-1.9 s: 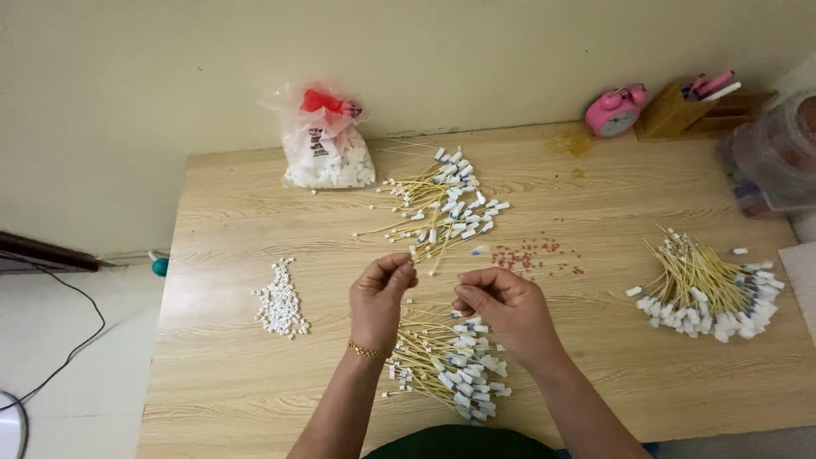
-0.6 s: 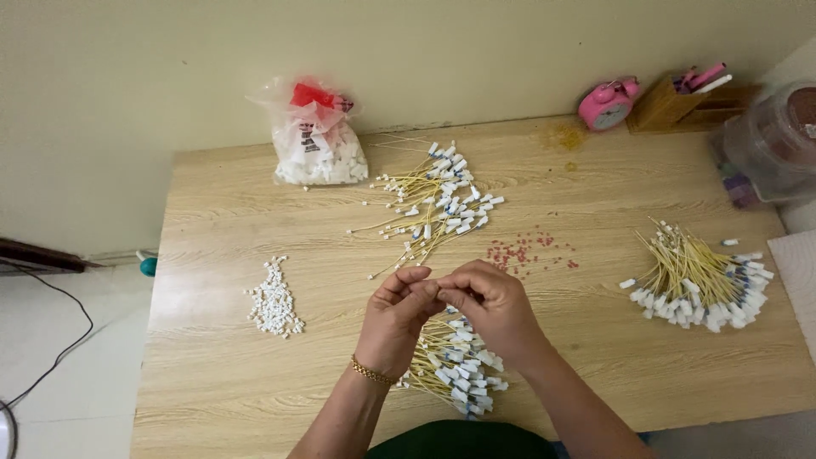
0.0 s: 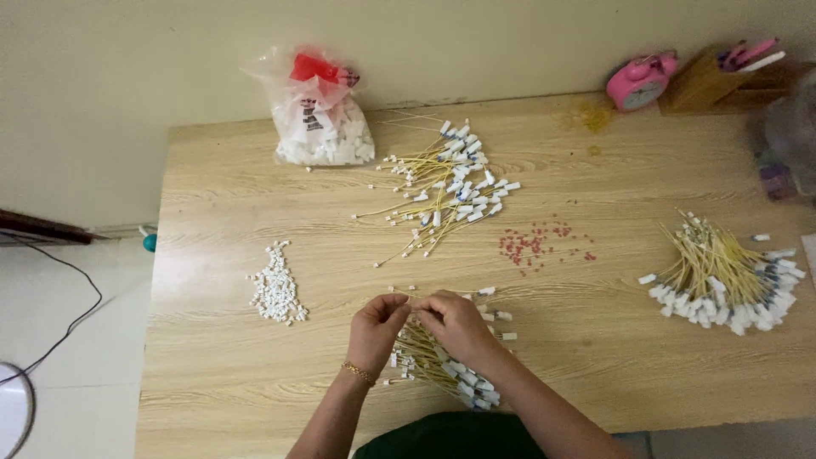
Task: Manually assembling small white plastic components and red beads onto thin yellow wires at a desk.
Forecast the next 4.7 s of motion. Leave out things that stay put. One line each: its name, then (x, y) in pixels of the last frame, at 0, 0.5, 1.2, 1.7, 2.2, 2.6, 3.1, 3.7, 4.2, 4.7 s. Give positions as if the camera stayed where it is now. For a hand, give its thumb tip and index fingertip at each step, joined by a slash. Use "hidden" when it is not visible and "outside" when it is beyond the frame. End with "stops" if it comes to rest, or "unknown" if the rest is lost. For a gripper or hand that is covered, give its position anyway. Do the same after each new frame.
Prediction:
yellow wire with white connector: (442, 232) (442, 232) (446, 232) (436, 247) (479, 282) (492, 300) (496, 312) (493, 311) (486, 309) (468, 315)
left hand: (404, 308)/(405, 302) (407, 282)/(397, 289) (428, 257)/(419, 256) (416, 266)/(414, 261) (429, 283)/(432, 274) (442, 291)/(445, 281) (447, 296)/(443, 280) (448, 302)/(446, 284) (444, 303)/(443, 281) (420, 312)/(421, 293)
right hand: (417, 316)/(418, 309) (527, 285)/(533, 278) (537, 275)/(539, 272) (527, 272)/(525, 269) (472, 291)/(468, 288) (475, 295)/(471, 287) (469, 301)/(471, 294) (461, 309)/(464, 299) (458, 309)/(458, 302) (434, 313)/(430, 311)

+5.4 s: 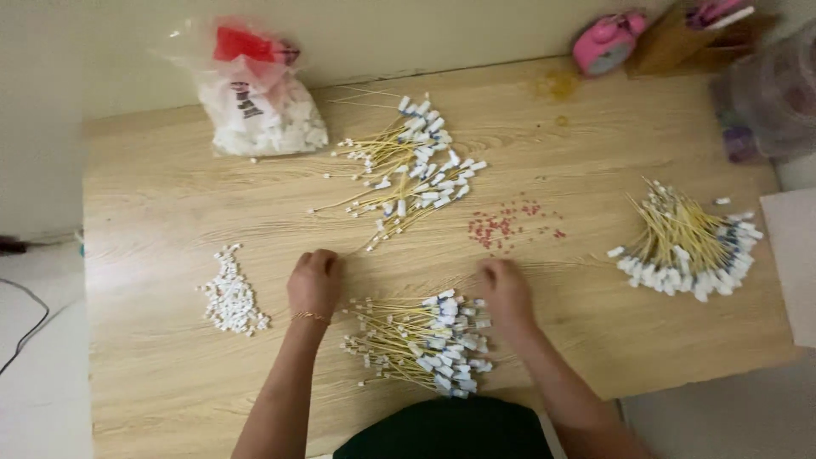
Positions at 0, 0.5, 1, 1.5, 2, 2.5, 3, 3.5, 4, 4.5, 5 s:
yellow wire with white connector: (366, 244) (352, 247) (423, 267) (463, 294) (465, 301) (462, 311) (448, 311) (422, 302) hidden hidden hidden
yellow wire with white connector: (351, 199) (351, 199) (351, 199) (351, 199) (351, 199) (351, 199) (351, 199) (351, 199) (349, 216) (339, 209) (331, 208)
left hand: (337, 259)/(333, 260) (316, 269)/(309, 263) (392, 286)/(392, 276) (410, 295)/(409, 276) (417, 301)/(416, 282) (415, 304)/(414, 282) (396, 313)/(399, 299) (332, 259)/(326, 250) (321, 219)/(320, 218) (306, 216)/(305, 207) (302, 211)/(302, 210)
right hand: (478, 273)/(480, 270) (491, 259)/(495, 257) (472, 276)/(469, 270) (440, 309)/(442, 300) (431, 311)/(435, 300) (431, 314)/(427, 304) (411, 317)/(404, 310) (512, 258)/(517, 257) (509, 260)/(518, 261) (491, 266)/(487, 263) (478, 273)/(471, 265)

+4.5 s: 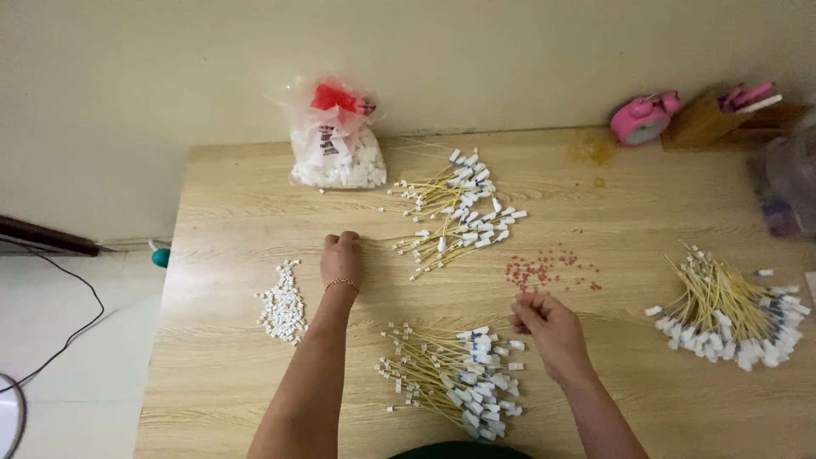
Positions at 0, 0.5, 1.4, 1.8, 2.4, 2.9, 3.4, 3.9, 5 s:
yellow wire with white connector: (388, 238) (382, 236) (509, 334) (515, 356) (491, 359) (451, 343) hidden hidden hidden
yellow wire with white connector: hidden hidden hidden hidden hidden (452, 267) (460, 259) (462, 259) (484, 325)
left hand: (355, 244)/(355, 235) (353, 238)/(353, 238) (444, 318)/(440, 288) (459, 333)/(454, 298) (440, 343)/(438, 308) (426, 349)/(418, 339) (450, 276)/(445, 269) (436, 270)/(431, 270) (448, 323)/(451, 315)
right hand: (521, 308)/(518, 305) (509, 309)/(503, 302) (467, 328)/(466, 319) (473, 341)/(474, 332) (456, 349)/(449, 342) (477, 340)/(475, 335) (542, 310)/(547, 302) (531, 312)/(536, 308) (490, 338)/(482, 329)

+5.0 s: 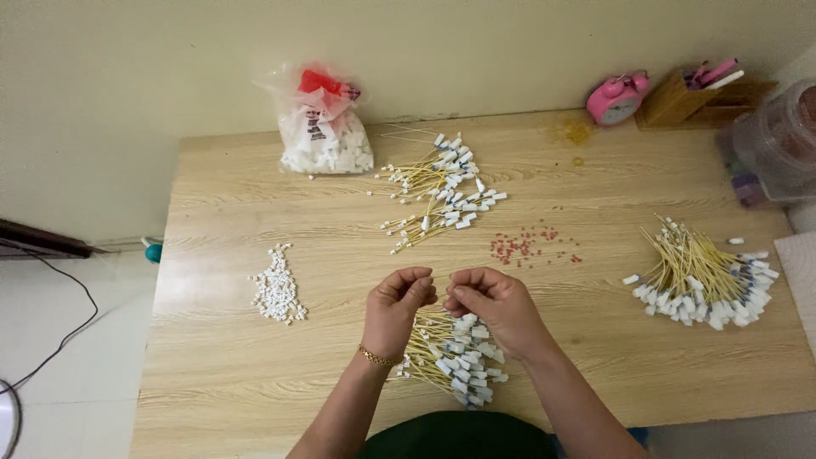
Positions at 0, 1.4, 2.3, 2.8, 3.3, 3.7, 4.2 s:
yellow wire with white connector: (458, 280) (478, 302) (436, 314) hidden hidden hidden hidden
yellow wire with white connector: hidden hidden (420, 244) (428, 244) (435, 234) (433, 261) (461, 277)
left hand: (425, 281)/(428, 275) (436, 294)/(434, 268) (404, 308)/(397, 302) (401, 261)/(394, 261) (410, 254)/(404, 250) (407, 278)/(406, 270) (428, 290)/(428, 282)
right hand: (462, 289)/(455, 283) (448, 301)/(445, 293) (477, 289)/(476, 283) (519, 281)/(524, 275) (515, 290)/(518, 283) (501, 299)/(505, 294) (492, 287)/(492, 285)

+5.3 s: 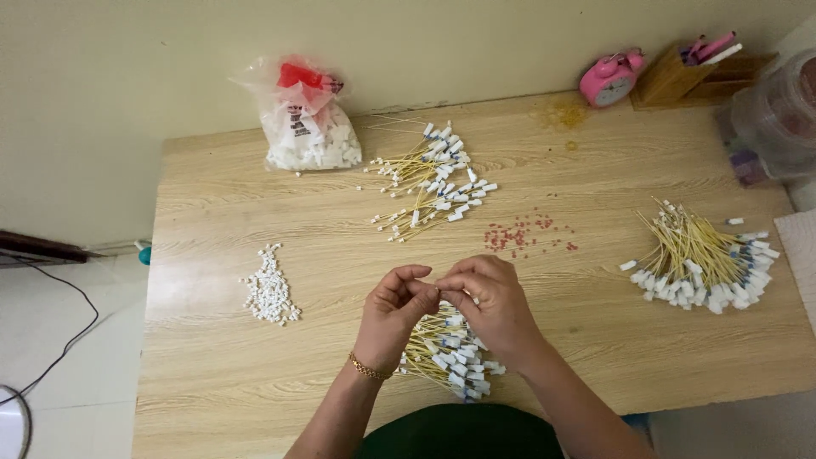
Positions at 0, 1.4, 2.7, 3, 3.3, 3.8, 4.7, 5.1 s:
yellow wire with white connector: (469, 292) (459, 302) (434, 302) hidden hidden hidden hidden hidden
yellow wire with white connector: hidden (426, 225) (421, 234) (400, 256) (433, 277) (466, 276) (471, 299) (468, 304)
left hand: (430, 292)/(427, 273) (418, 303)/(419, 283) (390, 249)/(385, 249) (380, 268)/(377, 263) (402, 282)/(405, 275) (420, 289)/(418, 275) (429, 298)/(429, 280) (425, 299)/(424, 277)
right hand: (442, 297)/(441, 287) (427, 303)/(425, 300) (497, 275)/(501, 275) (488, 281)/(490, 280) (450, 299)/(441, 296) (450, 299)/(443, 295) (443, 301)/(443, 293) (443, 305)/(440, 301)

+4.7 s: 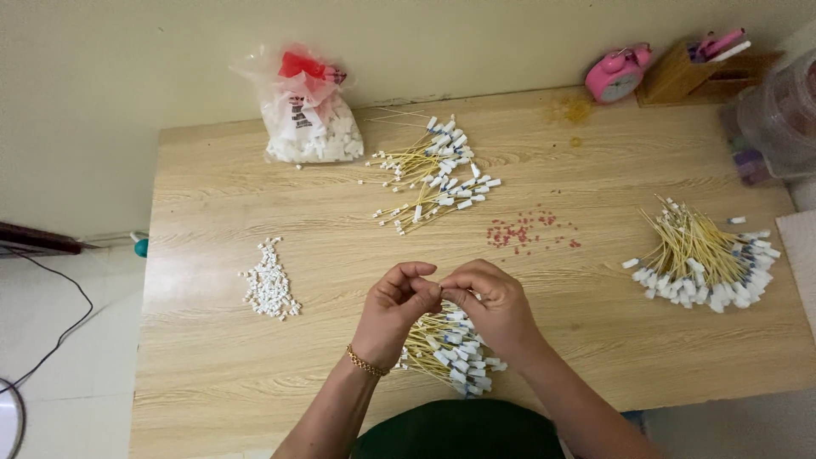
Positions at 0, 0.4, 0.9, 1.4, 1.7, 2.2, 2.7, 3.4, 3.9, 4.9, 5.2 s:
yellow wire with white connector: (473, 292) (470, 297) (461, 303) (438, 302) hidden hidden hidden hidden hidden hidden hidden
yellow wire with white connector: hidden hidden (434, 221) (434, 221) (431, 220) (434, 218) (435, 258) (473, 275) (476, 298) (451, 302) (437, 297)
left hand: (431, 291)/(431, 272) (427, 292)/(426, 270) (414, 306)/(415, 288) (400, 255)/(395, 246) (406, 243)/(400, 237) (408, 245)/(404, 243) (401, 272)/(403, 267) (427, 287)/(423, 270) (436, 294)/(431, 274) (423, 299)/(425, 284) (398, 300)/(395, 292)
right hand: (445, 294)/(446, 286) (445, 298)/(442, 294) (429, 307)/(426, 302) (486, 273)/(495, 268) (488, 268)/(494, 269) (482, 283)/(485, 284) (463, 283)/(453, 282) (453, 296)/(452, 290) (449, 298)/(452, 290) (435, 298)/(431, 295) (433, 302)/(428, 291)

